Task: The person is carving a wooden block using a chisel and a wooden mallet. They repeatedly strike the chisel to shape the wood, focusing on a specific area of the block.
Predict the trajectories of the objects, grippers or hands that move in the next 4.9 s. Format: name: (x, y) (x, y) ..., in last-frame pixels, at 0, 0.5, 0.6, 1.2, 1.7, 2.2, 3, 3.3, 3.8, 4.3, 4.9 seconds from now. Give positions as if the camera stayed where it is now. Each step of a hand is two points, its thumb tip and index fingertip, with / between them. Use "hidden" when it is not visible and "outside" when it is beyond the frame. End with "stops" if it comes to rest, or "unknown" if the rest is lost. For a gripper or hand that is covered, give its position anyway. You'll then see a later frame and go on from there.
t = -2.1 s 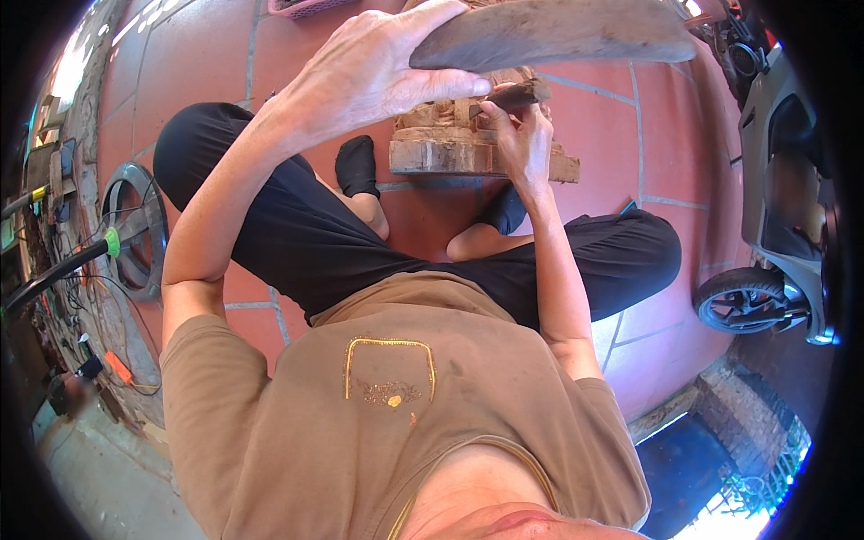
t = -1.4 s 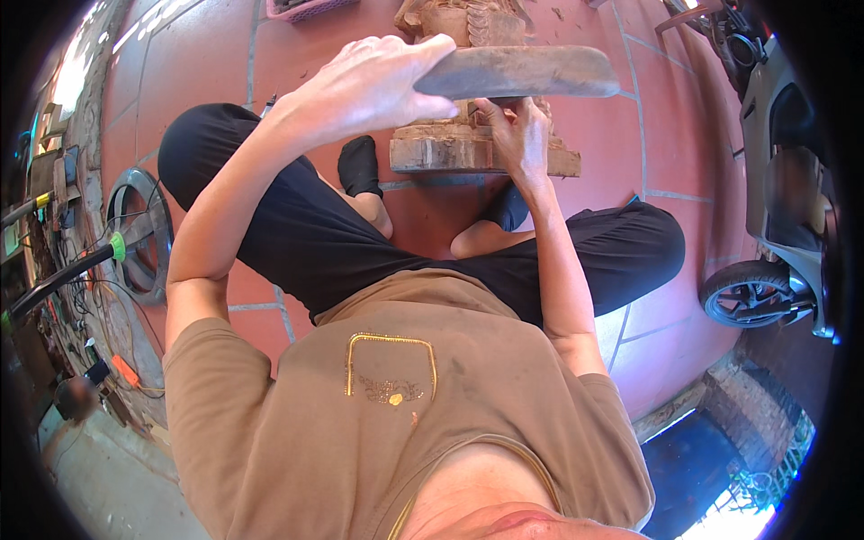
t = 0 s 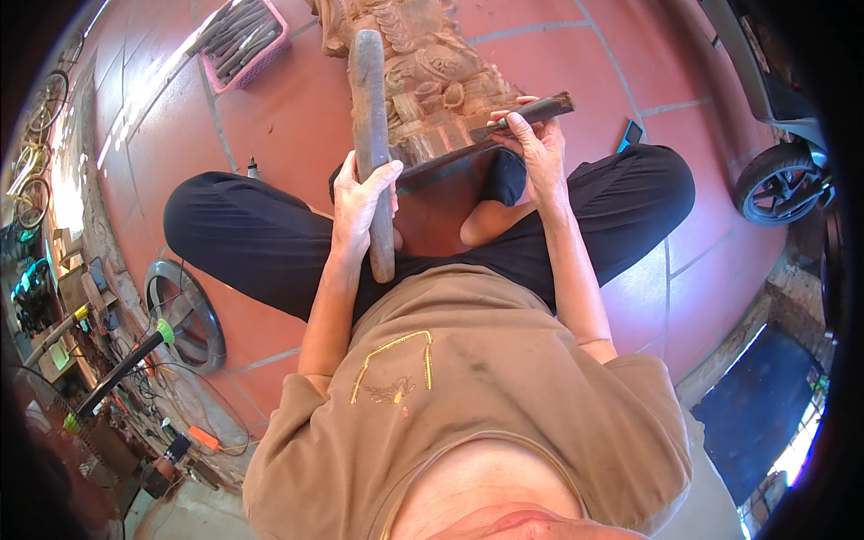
long wooden mallet: (374, 151) (377, 150) (378, 151) (381, 151) (392, 82) (463, 61) (439, 50) (444, 55) (478, 71) (518, 59) (497, 74)
dark metal chisel: (521, 117) (520, 116) (520, 116) (514, 110) (510, 106) (500, 107) (537, 107) (519, 113) (519, 113) (516, 111) (511, 113)
left hand: (398, 164)/(384, 163) (401, 163)/(387, 162) (402, 163)/(387, 162) (404, 164)/(389, 161) (440, 114)/(417, 57) (484, 104)/(475, 30) (486, 95)/(457, 36) (476, 100)/(457, 34) (509, 117)/(489, 55) (536, 114)/(538, 34) (504, 119)/(488, 61)
right hand: (513, 112)/(517, 100) (511, 111)/(515, 100) (511, 111)/(515, 99) (492, 112)/(503, 100) (487, 111)/(496, 101) (480, 110)/(491, 99) (522, 101)/(525, 97) (500, 112)/(505, 103) (498, 114)/(505, 105) (493, 112)/(503, 101) (488, 115)/(500, 103)

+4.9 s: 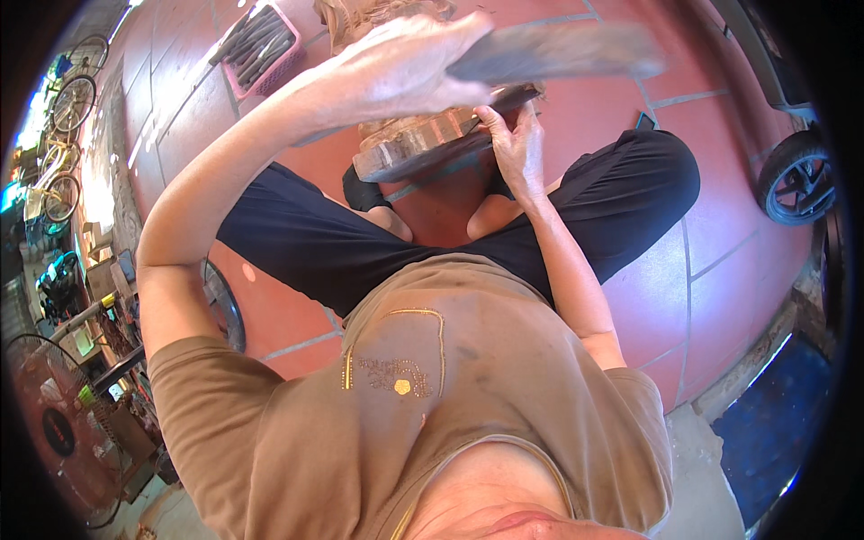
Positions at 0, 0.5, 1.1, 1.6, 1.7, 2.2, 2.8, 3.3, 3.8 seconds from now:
long wooden mallet: (466, 62) (457, 70) (437, 29) (449, 43) (446, 59) (443, 72) (421, 47) (425, 51) (427, 53)
left hand: (474, 103)/(460, 51) (470, 101)/(467, 44) (465, 64)/(435, 24) (471, 79)/(459, 29) (460, 90)/(451, 41) (462, 97)/(448, 45) (440, 81)/(426, 25) (446, 80)/(421, 44) (446, 82)/(420, 46)
right hand: (480, 107)/(493, 96) (481, 104)/(494, 92) (495, 96)/(501, 91) (484, 99)/(495, 89) (480, 100)/(493, 90) (475, 101)/(490, 91) (493, 93)/(500, 87) (488, 92)/(495, 85) (483, 91)/(493, 82)

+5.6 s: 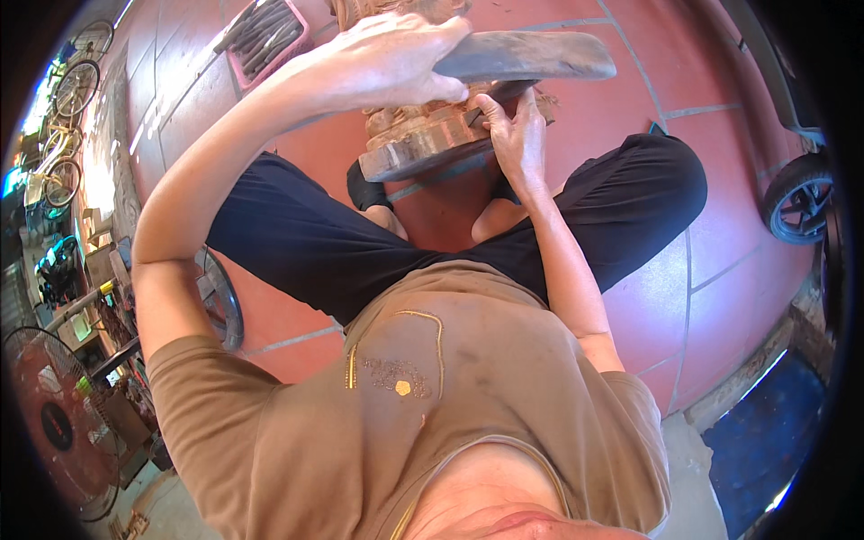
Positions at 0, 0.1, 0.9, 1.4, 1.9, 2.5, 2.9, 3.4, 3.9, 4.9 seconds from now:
long wooden mallet: (448, 61) (455, 56) (452, 59) (450, 48) (453, 53) (358, 109) (367, 140) (359, 148) (349, 151) (353, 160)
dark metal chisel: (499, 99) (503, 97) (502, 98) (501, 92) (504, 94) (540, 80) (504, 79) (403, 155) (397, 149) (403, 133)
left hand: (469, 87)/(465, 34) (465, 83)/(459, 33) (471, 88)/(456, 42) (462, 79)/(438, 39) (462, 85)/(446, 43) (377, 102)/(383, 92) (379, 144)/(380, 148) (367, 148)/(369, 148) (349, 155)/(363, 155) (372, 170)/(368, 161)
right hand: (480, 95)/(500, 85) (482, 97)/(500, 88) (489, 85)/(499, 80) (483, 92)/(499, 80) (487, 91)/(501, 80) (522, 77)/(528, 68) (480, 88)/(487, 71) (407, 162)/(390, 139) (394, 159)/(378, 143) (410, 143)/(387, 120)

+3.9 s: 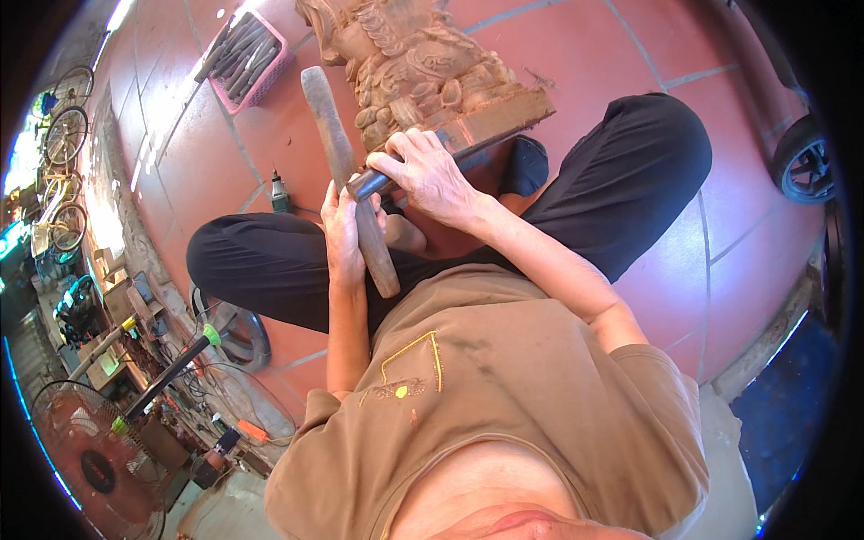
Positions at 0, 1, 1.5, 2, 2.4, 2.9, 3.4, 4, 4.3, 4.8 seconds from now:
long wooden mallet: (347, 175) (352, 185) (311, 220) (341, 195) (292, 225) (301, 218) (341, 204) (331, 210) (327, 212) (322, 212)
dark metal chisel: (396, 167) (399, 151) (398, 149) (402, 142) (400, 137) (402, 137) (400, 143) (402, 154) stops
left hand: (347, 180)/(362, 177) (373, 193)/(368, 182) (355, 230)/(339, 213) (378, 219)/(360, 203) (349, 234)/(329, 214) (360, 223)/(346, 205) (371, 224)/(362, 212) (359, 224)/(352, 214) (354, 226)/(348, 216) (353, 230)/(345, 214)
right hand: (394, 178)/(374, 165) (407, 159)/(380, 141) (404, 156)/(380, 138) (412, 147)/(386, 132) (412, 144)/(386, 127) (407, 144)/(387, 126) (408, 148)/(383, 132) (409, 156)/(379, 145) stops

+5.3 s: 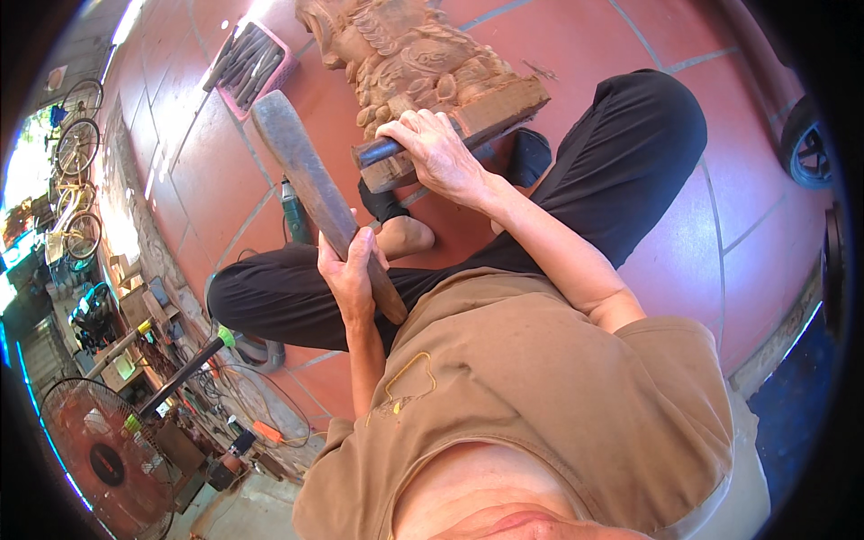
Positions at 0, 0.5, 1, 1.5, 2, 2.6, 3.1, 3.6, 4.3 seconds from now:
long wooden mallet: (327, 205) (296, 228) (297, 220) (327, 210) (329, 212) (325, 212) (358, 205) (356, 204) (334, 209)
left hand: (362, 228)/(351, 211) (344, 241)/(327, 217) (340, 232)/(331, 211) (354, 225)/(353, 215) (362, 234)/(353, 218) (366, 240)/(352, 220) (384, 234)/(376, 217) (381, 228)/(376, 214) (362, 225)/(358, 214)

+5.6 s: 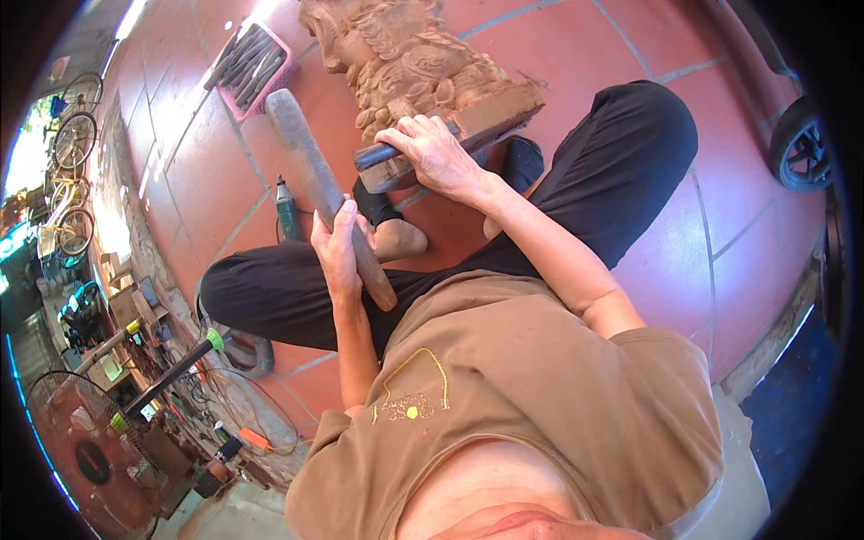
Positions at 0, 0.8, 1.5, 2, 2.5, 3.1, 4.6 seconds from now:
long wooden mallet: (328, 197) (351, 195) (353, 193) (362, 188) (355, 193) (354, 175) (367, 84)
dark metal chisel: (401, 146) (504, 86) (500, 84) (454, 112) (503, 84) (487, 84) (513, 92)
left hand: (349, 203)/(348, 199) (370, 198)/(368, 197) (371, 198)/(370, 194) (382, 194)/(378, 190) (373, 198)/(372, 194) (379, 192)/(370, 185) (395, 105)/(366, 60)
right hand: (410, 150)/(382, 138) (489, 80)/(495, 66) (484, 80)/(487, 64) (444, 113)/(440, 99) (489, 81)/(489, 69) (465, 90)/(470, 76) (493, 92)/(499, 80)

